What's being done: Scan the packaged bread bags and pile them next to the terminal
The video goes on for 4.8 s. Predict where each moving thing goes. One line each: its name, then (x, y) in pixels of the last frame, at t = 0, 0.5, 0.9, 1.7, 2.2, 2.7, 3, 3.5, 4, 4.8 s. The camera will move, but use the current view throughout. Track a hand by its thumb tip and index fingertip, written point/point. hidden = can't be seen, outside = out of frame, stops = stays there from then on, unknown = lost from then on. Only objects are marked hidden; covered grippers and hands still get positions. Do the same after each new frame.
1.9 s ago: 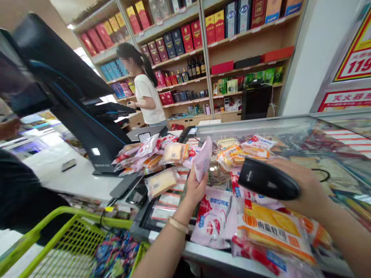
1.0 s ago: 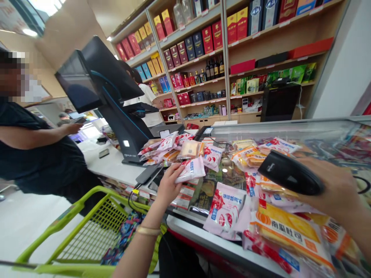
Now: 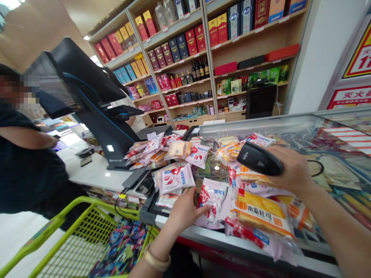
black barcode scanner: (259, 159) (258, 160) (258, 159) (254, 169) (251, 172) (253, 168) (254, 167) (258, 161) (260, 158) (265, 155)
pink bread bag: (212, 203) (212, 203) (198, 178) (208, 166) (206, 168) (207, 170) (184, 197) (178, 201) (175, 203) (175, 203)
orange pumpkin toast bag: (263, 214) (263, 214) (263, 214) (263, 214) (263, 214) (263, 214) (263, 214) (263, 214) (267, 214) (213, 164)
left hand: (208, 205)/(199, 191) (207, 197)/(205, 202) (191, 171)/(191, 178) (214, 168)/(214, 172) (205, 173)/(207, 174) (203, 170)/(207, 168) (178, 189)/(185, 185) (175, 186)/(178, 183) (269, 249)/(268, 199) (206, 165)/(218, 163)
right hand: (256, 165)/(259, 157) (252, 166)/(258, 159) (252, 167)/(258, 158) (255, 170)/(251, 163) (258, 170)/(252, 167) (253, 171)/(252, 163) (250, 175)/(252, 162) (253, 170)/(258, 160) (264, 161)/(261, 157) (268, 160)/(264, 153)

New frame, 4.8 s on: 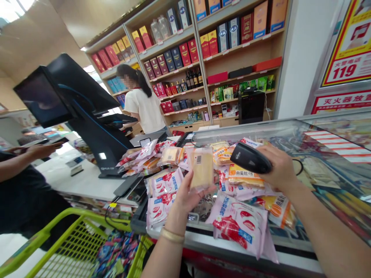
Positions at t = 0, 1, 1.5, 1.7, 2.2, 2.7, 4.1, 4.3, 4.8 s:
black barcode scanner: (250, 158) (245, 169) (247, 168) (249, 166) (250, 162) (250, 160) (255, 159) (251, 164) (245, 170)
orange pumpkin toast bag: (202, 169) (206, 167) (172, 173) (162, 175) (164, 175) (157, 178) stops
pink bread bag: (238, 222) (238, 222) (238, 222) (238, 222) (238, 222) (238, 222) (203, 160) (195, 161) (192, 162)
left hand: (195, 170)/(208, 167) (200, 167)/(208, 166) (173, 182)/(172, 168) (163, 181)/(165, 170) (160, 188)/(165, 170) (190, 207)/(193, 179) (211, 167)/(205, 162) (201, 165)/(199, 163) (206, 168)/(197, 161)
right hand: (253, 163)/(250, 157) (239, 179)/(240, 164) (244, 176)/(242, 163) (246, 174)/(246, 163) (248, 168)/(249, 161) (252, 166)/(250, 158) (256, 163)/(254, 158) (250, 168)/(249, 163) (240, 182)/(235, 163)

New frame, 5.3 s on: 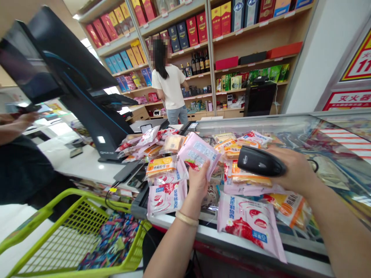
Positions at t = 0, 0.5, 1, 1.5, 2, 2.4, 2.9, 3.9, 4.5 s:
black barcode scanner: (260, 162) (262, 158) (265, 154) (274, 146) (271, 149) (274, 150) (268, 155) stops
pink bread bag: (199, 155) (163, 162) (159, 161) stops
orange pumpkin toast bag: (229, 148) (229, 148) (229, 148) (241, 148) (233, 147) (226, 143) (214, 135) (217, 137) (161, 150)
left hand: (210, 160)/(202, 155) (162, 170)/(163, 153) (152, 169)/(155, 151) (227, 163)/(230, 142) (224, 160)/(232, 152) (217, 148)/(213, 147) (213, 145)/(206, 145) (211, 147)/(207, 145) (152, 159)/(156, 152)
right hand: (255, 170)/(255, 159) (264, 163)/(264, 158) (265, 159)/(267, 154) (275, 152)/(276, 148) (270, 153)/(272, 147) (275, 154)/(274, 149) (268, 159)/(267, 153) (270, 159)/(267, 152) (271, 156)/(271, 152)

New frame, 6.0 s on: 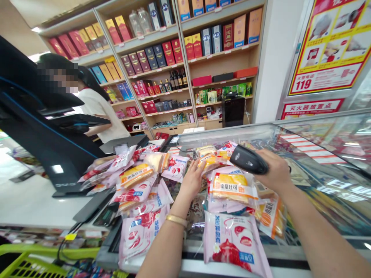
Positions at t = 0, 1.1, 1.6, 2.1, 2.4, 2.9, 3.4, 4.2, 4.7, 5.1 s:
black barcode scanner: (249, 161) (243, 172) (244, 172) (244, 171) (245, 169) (246, 165) (252, 159) (255, 160) (248, 168) (247, 168)
orange pumpkin toast bag: (208, 164) (192, 153) (191, 154) (158, 149) (144, 165) (152, 166) (140, 172) stops
orange pumpkin toast bag: (233, 187) (233, 187) (233, 187) (233, 187) (233, 187) (233, 187) (237, 187) (203, 164) stops
left hand: (198, 175)/(205, 162) (181, 163)/(184, 156) (182, 162)/(185, 158) (154, 161)/(151, 148) (135, 177)/(142, 161) (157, 173)/(145, 158) (231, 209)/(232, 173) (200, 166)/(204, 163) stops
right hand: (250, 164)/(249, 160) (245, 176)/(242, 174) (243, 176)/(242, 171) (244, 176)/(243, 168) (246, 173)/(244, 169) (248, 168)/(246, 165) (253, 164)/(251, 160) (255, 164)/(255, 162) (248, 171)/(246, 168) (248, 171)/(246, 168)

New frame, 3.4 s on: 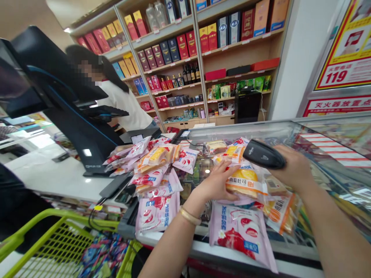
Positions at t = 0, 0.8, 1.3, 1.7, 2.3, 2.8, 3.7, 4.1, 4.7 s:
black barcode scanner: (263, 154) (267, 156) (258, 163) (258, 163) (265, 161) (263, 162) (269, 153) (263, 153) (267, 156)
orange pumpkin toast bag: (245, 181) (212, 156) (211, 156) (211, 157) (197, 149) (147, 150) (150, 151) stops
pink bread bag: (238, 197) (238, 197) (238, 197) (238, 197) (238, 197) (238, 197) (238, 197) (242, 179) (213, 159)
left hand: (237, 202)/(241, 167) (209, 158)/(213, 155) (206, 159)/(212, 156) (206, 159)/(212, 157) (201, 152)/(204, 151) (151, 155)/(147, 149) (238, 185)/(226, 159) (248, 197)/(248, 172) (201, 154)/(208, 156)
right hand: (265, 160)/(263, 155) (266, 160)/(267, 157) (259, 166)/(256, 163) (258, 166)/(256, 163) (265, 166)/(263, 158) (266, 168)/(263, 160) (270, 158)/(271, 154) (266, 159)/(265, 155) (270, 160)/(267, 156)

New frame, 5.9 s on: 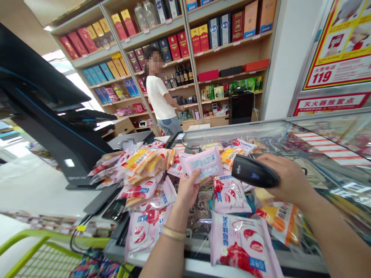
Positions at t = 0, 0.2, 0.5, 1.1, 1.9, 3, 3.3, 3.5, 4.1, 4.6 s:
black barcode scanner: (254, 172) (259, 171) (261, 170) (267, 159) (265, 155) (260, 161) (260, 161) (260, 162) (262, 163) (265, 163)
pink bread bag: (203, 164) (198, 161) (146, 147) (132, 156) stops
orange pumpkin toast bag: (230, 157) (230, 157) (230, 157) (230, 157) (231, 156) (214, 154) (214, 154) (214, 154) (183, 142) (119, 153)
left hand: (203, 168)/(198, 160) (200, 168)/(196, 163) (146, 157)/(144, 142) (150, 162)/(148, 146) (236, 165)/(232, 154) (214, 160)/(210, 151) (216, 160)/(211, 151) (216, 160)/(211, 150) (185, 150)/(183, 141) (118, 159)/(123, 149)
right hand: (262, 175)/(254, 170) (264, 172)/(258, 168) (265, 173)/(261, 165) (271, 162)/(270, 157) (267, 161)/(268, 155) (260, 167)/(258, 162) (259, 167)/(258, 162) (258, 167)/(257, 163) (264, 168)/(261, 160) (264, 167)/(265, 160)

